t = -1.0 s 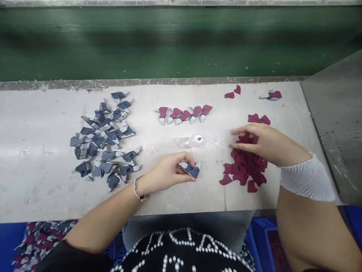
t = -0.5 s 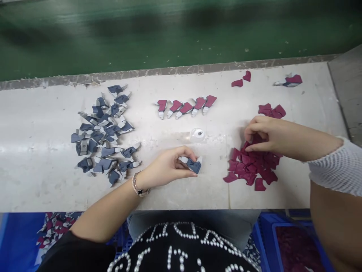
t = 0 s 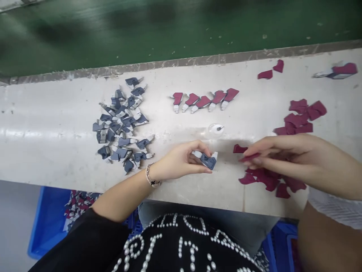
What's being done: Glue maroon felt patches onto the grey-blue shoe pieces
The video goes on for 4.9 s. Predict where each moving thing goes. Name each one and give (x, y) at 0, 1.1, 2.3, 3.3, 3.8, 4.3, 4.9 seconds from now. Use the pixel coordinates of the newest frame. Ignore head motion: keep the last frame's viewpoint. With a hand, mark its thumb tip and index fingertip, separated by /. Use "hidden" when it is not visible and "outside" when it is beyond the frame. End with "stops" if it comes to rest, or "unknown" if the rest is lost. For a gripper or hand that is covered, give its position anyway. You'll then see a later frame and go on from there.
grey-blue shoe piece: (208, 160) (208, 159) (211, 164) (217, 177) (209, 176) (164, 106) (164, 106)
maroon felt patch: (249, 157) (211, 160) (212, 167) hidden hidden (164, 103) (164, 103)
clear plastic glue bottle: (215, 131) (215, 131) (215, 131) (215, 131) (215, 131) (208, 137) (278, 151)
grey-blue shoe piece: (138, 91) (138, 91) (138, 91) (138, 91) (138, 91) (161, 112) (203, 148)
left hand: (213, 174)/(210, 157) (215, 171)/(210, 157) (217, 175)/(216, 165) (215, 184)/(204, 180) (209, 189)/(200, 183) (150, 92)/(147, 96) (209, 146)/(204, 139)
right hand: (252, 160)/(244, 155) (214, 158)/(221, 162) (215, 160)/(232, 171) (219, 181)/(233, 185) (216, 186)/(223, 186) (203, 142)/(201, 131) (261, 162)/(261, 140)

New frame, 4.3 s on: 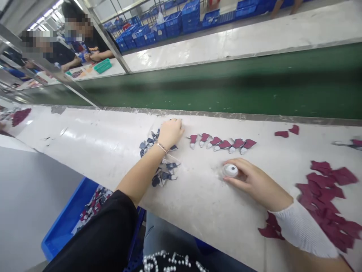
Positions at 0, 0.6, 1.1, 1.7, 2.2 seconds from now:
clear plastic glue bottle: (227, 172) (281, 194) (263, 195) (258, 197) (257, 196)
grey-blue shoe piece: (192, 144) (222, 181) (224, 195) stops
left hand: (186, 129)/(183, 130) (228, 178)/(224, 173) (231, 210)/(227, 194) stops
right hand: (223, 175)/(222, 166) (272, 203)/(273, 185) (248, 197)/(255, 193) (243, 202)/(251, 197) (242, 201)/(249, 195)

